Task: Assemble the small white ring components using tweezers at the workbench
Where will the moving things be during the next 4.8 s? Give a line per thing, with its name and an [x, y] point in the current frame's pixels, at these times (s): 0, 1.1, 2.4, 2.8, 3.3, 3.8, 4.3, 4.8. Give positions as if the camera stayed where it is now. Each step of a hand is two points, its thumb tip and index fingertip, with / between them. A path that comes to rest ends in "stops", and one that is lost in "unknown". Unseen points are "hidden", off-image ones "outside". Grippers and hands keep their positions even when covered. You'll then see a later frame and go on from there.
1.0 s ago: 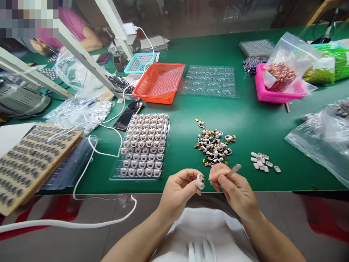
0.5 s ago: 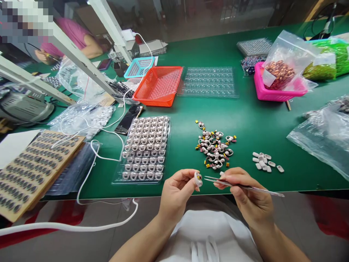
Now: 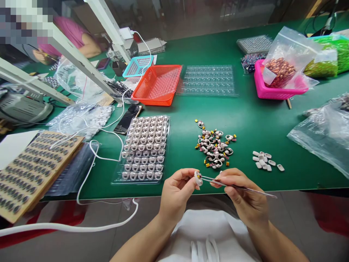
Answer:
metal tweezers: [239, 186] [241, 187] [227, 214] [316, 194] [291, 172] [234, 188] [217, 172] [224, 178]
white ring component: [198, 178] [194, 177] [202, 179] [206, 178] [211, 178] [223, 190] [201, 182] [200, 179]
small white oval cap: [280, 167] [280, 167] [280, 167] [280, 167] [282, 166] [223, 178] [207, 175] [208, 179]
left hand: [198, 176]/[199, 173] [196, 176]/[195, 174] [203, 177]/[201, 176] [208, 176]/[207, 179] [214, 176]/[211, 177] [225, 188]/[225, 186] [201, 180]/[202, 179] [201, 178]/[202, 175]
right hand: [228, 190]/[223, 182] [229, 190]/[222, 187] [228, 218]/[211, 210] [299, 190]/[280, 186] [286, 170]/[280, 168] [224, 183]/[220, 174] [210, 178]/[208, 176] [211, 181]/[211, 180]

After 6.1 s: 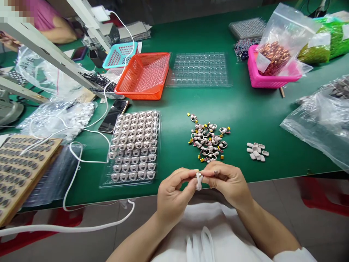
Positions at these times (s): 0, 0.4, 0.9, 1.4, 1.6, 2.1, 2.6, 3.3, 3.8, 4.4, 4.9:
metal tweezers: [215, 172] [211, 170] [213, 172] [214, 180] [216, 183] [220, 177] [229, 182] [188, 190] [196, 185] [239, 164] [220, 160]
white ring component: [199, 180] [200, 181] [206, 182] [201, 186] [201, 189] [213, 186] [214, 186] [167, 175] [119, 154] stops
left hand: [196, 178]/[200, 174] [197, 181]/[203, 174] [199, 185]/[206, 175] [197, 188]/[204, 181] [200, 186]/[202, 182] [216, 204]/[203, 174] [215, 197]/[211, 177] [157, 181]/[166, 177] [113, 157]/[120, 155] [121, 158]/[125, 154] [202, 166]/[206, 156]
right hand: [202, 180]/[202, 178] [202, 179]/[198, 173] [205, 179]/[200, 175] [203, 182]/[198, 179] [203, 187]/[200, 183] [209, 188]/[202, 188] [209, 187]/[205, 190] [190, 188]/[179, 181] [197, 185]/[188, 182] [231, 162]/[226, 160] [215, 159]/[213, 160]

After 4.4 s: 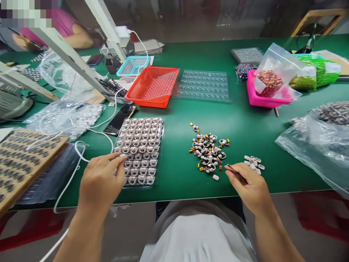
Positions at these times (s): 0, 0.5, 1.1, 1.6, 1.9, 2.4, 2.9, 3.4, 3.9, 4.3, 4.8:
metal tweezers: [237, 175] [219, 170] [217, 182] [208, 180] [211, 173] [212, 184] [214, 184] [212, 181] [211, 180] [211, 185] [212, 185]
white ring component with yellow tab: [210, 168] [208, 165] [207, 179] [200, 183] [200, 182] [199, 184] [200, 181] [203, 184] stops
left hand: [125, 161]/[129, 157] [201, 175]/[206, 165] [200, 177]/[209, 173] [199, 188]/[201, 180] [199, 187]/[199, 180] [198, 183]/[198, 183] [194, 182]/[199, 178] [200, 184]/[201, 180] [200, 185]/[201, 181] [200, 185]/[202, 183] [201, 185]/[201, 184]
right hand: [229, 173]/[225, 171] [215, 169]/[212, 169] [210, 185]/[210, 184] [205, 183]/[201, 186] [205, 180]/[205, 177] [203, 190]/[198, 181] [206, 183]/[202, 185] [206, 182]/[205, 185] [206, 183]/[203, 184] [205, 185]/[203, 188] [206, 185]/[203, 187]

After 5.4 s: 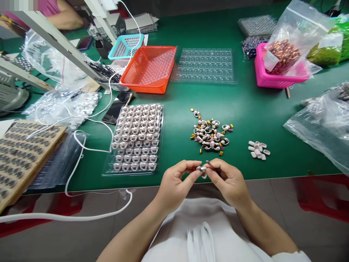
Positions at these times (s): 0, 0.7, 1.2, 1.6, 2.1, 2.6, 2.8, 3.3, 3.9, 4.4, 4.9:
metal tweezers: [214, 168] [216, 174] [219, 178] [217, 168] [218, 169] [215, 170] [215, 172] [216, 183] [218, 181] [215, 179] hidden
white ring component with yellow tab: [203, 171] [202, 171] [203, 174] [207, 173] [207, 173] [205, 173] [205, 173] [203, 185] [203, 184] [202, 175] [205, 190]
left hand: [200, 172]/[201, 166] [199, 173]/[205, 166] [202, 179]/[209, 171] [207, 177]/[210, 172] [207, 177]/[209, 173] [205, 177]/[207, 172] [204, 177]/[207, 172] [206, 189]/[204, 181] [203, 192]/[201, 181] [202, 188]/[206, 186] [203, 199]/[204, 180]
right hand: [207, 170]/[205, 173] [206, 174]/[203, 173] [207, 177]/[204, 176] [209, 175]/[208, 174] [209, 174]/[208, 172] [207, 175]/[206, 173] [207, 175]/[206, 173] [207, 186]/[203, 188] [208, 183]/[202, 184] [210, 174]/[201, 170] [215, 184]/[200, 187]

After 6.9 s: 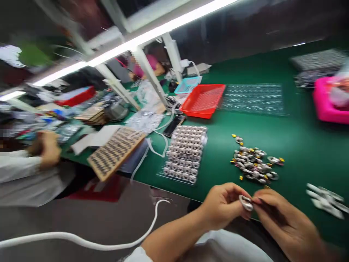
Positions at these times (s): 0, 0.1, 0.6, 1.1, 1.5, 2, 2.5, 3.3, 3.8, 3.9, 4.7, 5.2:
metal tweezers: hidden hidden [274, 216] [271, 213] [263, 209] [261, 205] [259, 210] [263, 206] [261, 201] [260, 200] [253, 199] [261, 209]
white ring component with yellow tab: [246, 203] [244, 202] [248, 203] [248, 205] [247, 207] [247, 207] [247, 210] [250, 205] [250, 201] [249, 202] [243, 200] [243, 199]
left hand: [259, 207]/[251, 202] [260, 205]/[252, 201] [261, 205]/[252, 204] [260, 207]/[250, 206] [259, 210]/[249, 208] [258, 211]/[246, 204] [258, 216]/[247, 210] [257, 208]/[252, 205] [247, 207]/[249, 202] [245, 205]/[249, 203] [241, 205]/[245, 203] [246, 205]/[243, 201]
right hand: [255, 208]/[253, 208] [255, 206]/[254, 208] [259, 212]/[254, 209] [257, 211]/[252, 210] [253, 212]/[251, 212] [252, 212]/[251, 213] [255, 219]/[251, 218] [255, 211]/[258, 216] [252, 205]/[254, 210] [252, 205]/[253, 210] [247, 201]/[247, 207] [255, 207]/[248, 206]

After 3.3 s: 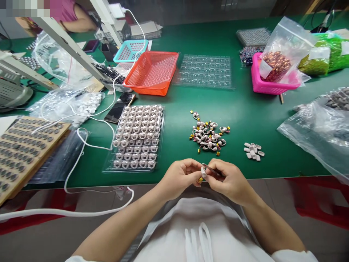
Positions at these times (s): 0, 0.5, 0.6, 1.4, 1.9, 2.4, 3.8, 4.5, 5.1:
metal tweezers: [213, 170] [211, 166] [211, 166] [206, 166] [210, 174] [202, 179] [201, 179] [201, 183] [201, 187]
white ring component with yellow tab: [203, 172] [203, 170] [203, 170] [199, 170] [198, 169] [198, 170] [197, 169] [197, 173] [197, 172]
left hand: [208, 174]/[205, 172] [201, 175]/[203, 170] [199, 174]/[202, 171] [197, 175]/[200, 172] [200, 174]/[198, 171] [199, 175]/[197, 172] [196, 175]/[196, 171] [196, 179]/[197, 177] [198, 174]/[200, 171]
right hand: [207, 176]/[209, 180] [204, 172]/[207, 176] [204, 172]/[206, 176] [201, 170]/[201, 175] [206, 174]/[200, 175] [206, 177]/[200, 178] [203, 176]/[197, 178] [204, 180]/[198, 181] [207, 182]/[197, 178]

